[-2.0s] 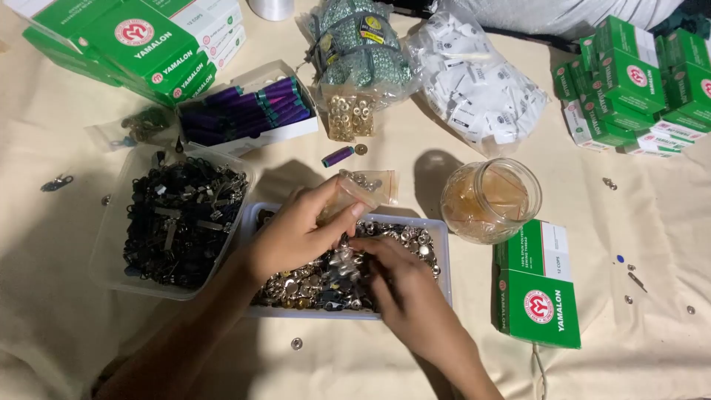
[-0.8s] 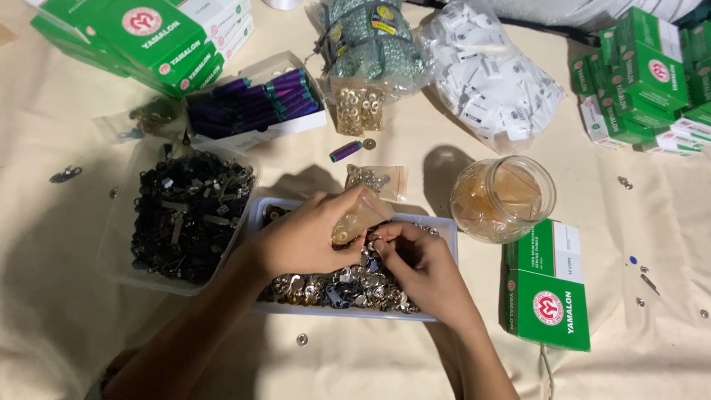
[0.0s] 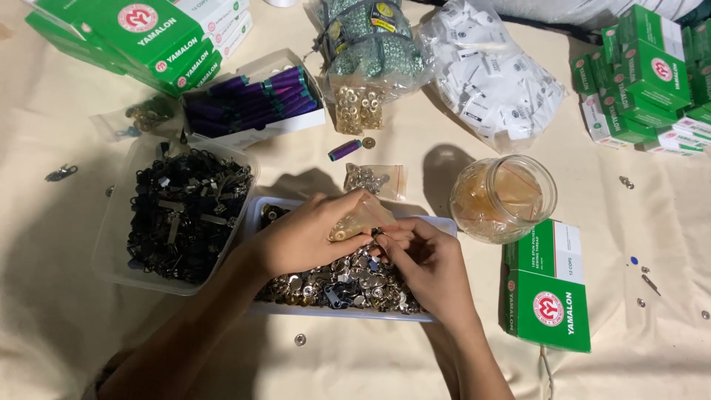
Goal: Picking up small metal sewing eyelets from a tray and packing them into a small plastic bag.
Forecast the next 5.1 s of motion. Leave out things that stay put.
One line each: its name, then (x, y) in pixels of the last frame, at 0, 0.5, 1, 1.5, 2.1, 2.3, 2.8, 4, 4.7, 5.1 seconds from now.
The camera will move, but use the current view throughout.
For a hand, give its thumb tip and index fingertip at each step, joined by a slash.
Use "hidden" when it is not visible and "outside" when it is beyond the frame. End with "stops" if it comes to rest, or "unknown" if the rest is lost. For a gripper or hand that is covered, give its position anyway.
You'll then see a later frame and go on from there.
small clear plastic bag of eyelets: (358, 219) (357, 214) (355, 211) (354, 210) (360, 229) (360, 232) (356, 226) (364, 229) (361, 204) (365, 205)
small metal eyelet: (375, 231) (379, 235) (380, 232) (381, 230) (407, 223) (394, 229) (389, 236) (401, 227) hidden hidden
left hand: (360, 240)/(379, 193) (360, 236)/(371, 204) (371, 232)/(381, 201) (373, 233)/(381, 203) (361, 251)/(387, 216) (358, 254)/(383, 217) (359, 239)/(377, 211) (379, 240)/(391, 218) (371, 210)/(386, 194) (370, 216)/(382, 200)
right hand: (380, 243)/(380, 228) (374, 245)/(373, 227) (376, 240)/(373, 223) (380, 243)/(377, 228) (409, 232)/(405, 218) (396, 240)/(396, 216) (395, 247)/(388, 236) (401, 235)/(409, 217) (389, 237)/(382, 226) (377, 243)/(369, 236)

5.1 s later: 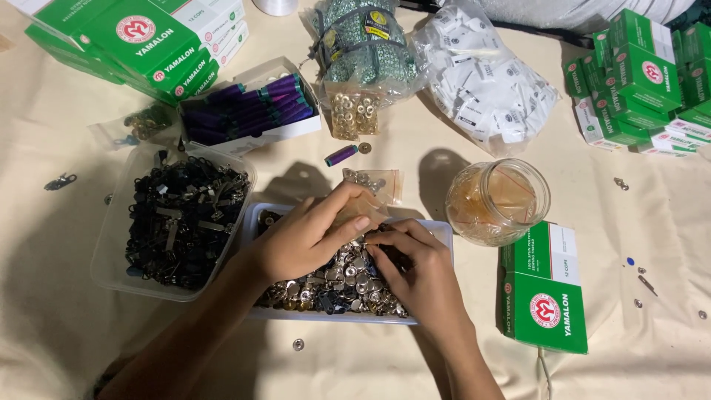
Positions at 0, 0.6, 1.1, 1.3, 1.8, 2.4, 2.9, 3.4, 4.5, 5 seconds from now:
small clear plastic bag of eyelets: (360, 211) (360, 211) (355, 213) (352, 213) (336, 269) (336, 269) (337, 290) (382, 201) (369, 235) (401, 185)
left hand: (365, 221)/(377, 206) (363, 216)/(373, 210) (361, 223)/(368, 205) (361, 225)/(364, 210) (410, 306)/(401, 311) (584, 316)/(596, 304) (323, 320)/(347, 270) (387, 211)/(374, 215) (380, 264)/(376, 230) (417, 179)/(416, 179)
right hand: (373, 248)/(364, 241) (379, 251)/(375, 235) (377, 248)/(371, 238) (381, 249)/(373, 236) (377, 243)/(374, 232) (397, 240)/(394, 236) (405, 233)/(394, 230) (385, 254)/(382, 241) (439, 229)/(434, 219) (416, 257)/(409, 242)

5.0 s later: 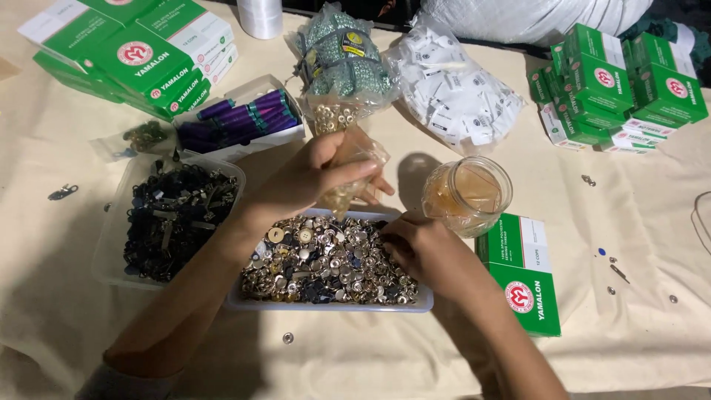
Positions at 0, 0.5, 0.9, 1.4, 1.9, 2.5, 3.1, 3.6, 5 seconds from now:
small clear plastic bag of eyelets: (353, 169) (337, 193) (339, 187) (343, 202) (347, 220) (339, 196) (329, 186) (333, 190) (338, 192)
left hand: (373, 168)/(377, 171) (346, 176)/(364, 163) (350, 204)/(362, 173) (357, 217)/(377, 197) (360, 244)/(374, 224) (344, 194)/(366, 200) (330, 185)/(358, 179) (351, 213)/(366, 198) (344, 200)/(363, 201)
right hand: (387, 247)/(381, 235) (370, 241)/(363, 239) (383, 254)/(378, 244) (379, 249)/(374, 240) (380, 235)/(378, 227) (375, 224)/(370, 218) (349, 258)/(350, 251) (335, 272)/(339, 243) (369, 240)/(344, 229)

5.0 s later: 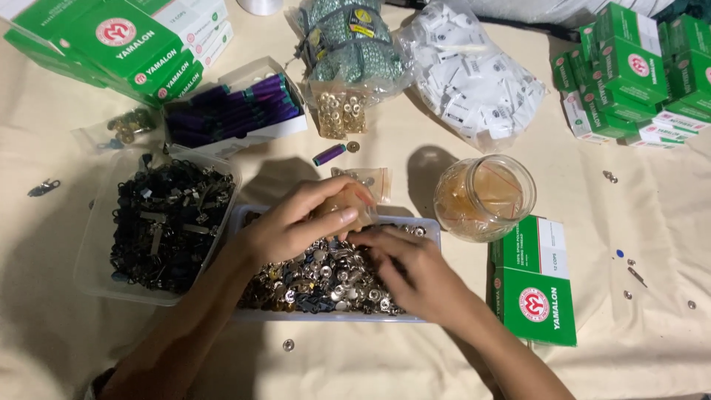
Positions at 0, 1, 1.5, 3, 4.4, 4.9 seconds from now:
small clear plastic bag of eyelets: (347, 209) (348, 225) (346, 220) (342, 226) (345, 220) (339, 223)
left hand: (352, 211)/(373, 211) (358, 217)/(372, 226) (354, 211)/(371, 218) (360, 253)/(375, 227) (358, 233)/(366, 231) (367, 243)/(372, 229)
right hand: (378, 252)/(351, 239) (328, 304)/(338, 252) (330, 281)/(335, 257) (378, 265)/(357, 235) (381, 262)/(348, 242) (373, 273)/(345, 248)

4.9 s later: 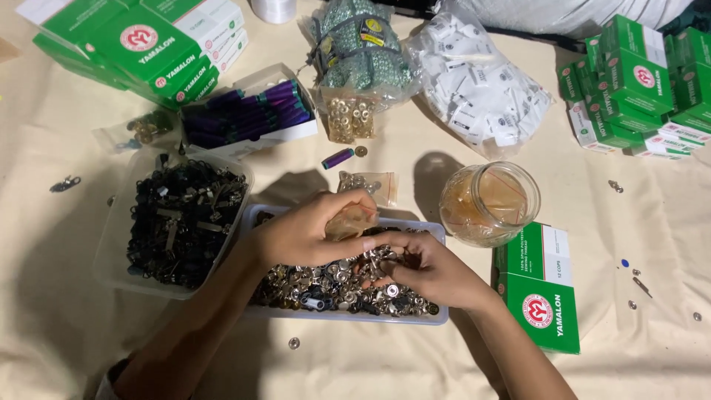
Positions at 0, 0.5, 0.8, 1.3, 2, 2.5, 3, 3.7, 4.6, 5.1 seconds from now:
small clear plastic bag of eyelets: (349, 222) (353, 222) (348, 218) (320, 179) (307, 165) (332, 188) (354, 199) (346, 209) (300, 181) (273, 159)
left hand: (375, 242)/(380, 229) (373, 240)/(372, 224) (366, 240)/(375, 209) (347, 196)/(342, 160) (328, 171)/(332, 153) (335, 184)/(359, 169) (364, 215)/(374, 195) (366, 217)/(376, 218) (304, 155)/(313, 152) (275, 136)/(294, 148)
right hand: (380, 272)/(354, 247) (370, 275)/(355, 260) (372, 275)/(352, 271) (290, 283)/(297, 256) (255, 308)/(245, 299) (345, 280)/(332, 277) (398, 260)/(385, 253) (367, 250)/(372, 245) (349, 250)/(355, 243) (335, 259)/(330, 250)

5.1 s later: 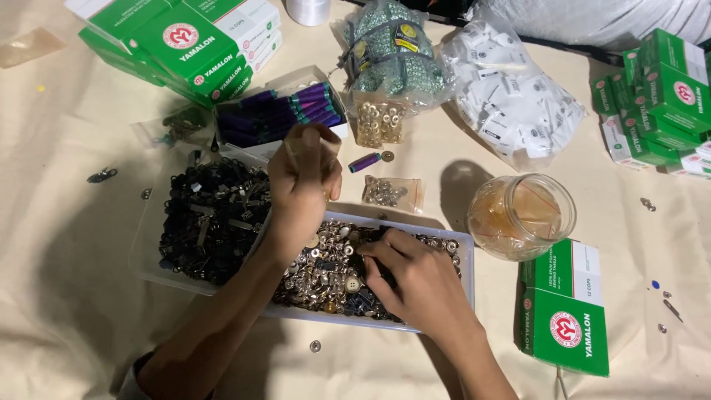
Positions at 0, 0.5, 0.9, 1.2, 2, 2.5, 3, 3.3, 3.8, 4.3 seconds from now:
small clear plastic bag of eyelets: (314, 161) (311, 173) (301, 163) (308, 151) (372, 197) (365, 175) (371, 190) (372, 186) stops
left hand: (318, 139)/(336, 152) (315, 137)/(327, 193) (292, 139)/(303, 121) (318, 141)/(312, 128) (393, 211)/(378, 197) (385, 184)/(377, 164) (386, 195)/(379, 189) (385, 194)/(378, 176) (388, 190)/(375, 180) (393, 196)/(378, 182)
right hand: (367, 264)/(362, 254) (344, 276)/(350, 271) (311, 271)/(313, 251) (347, 282)/(343, 272) (415, 260)/(404, 245) (420, 265)/(413, 249) (407, 254)/(395, 243) (394, 253)/(385, 247) (396, 250)/(391, 238) (392, 249)/(391, 235)

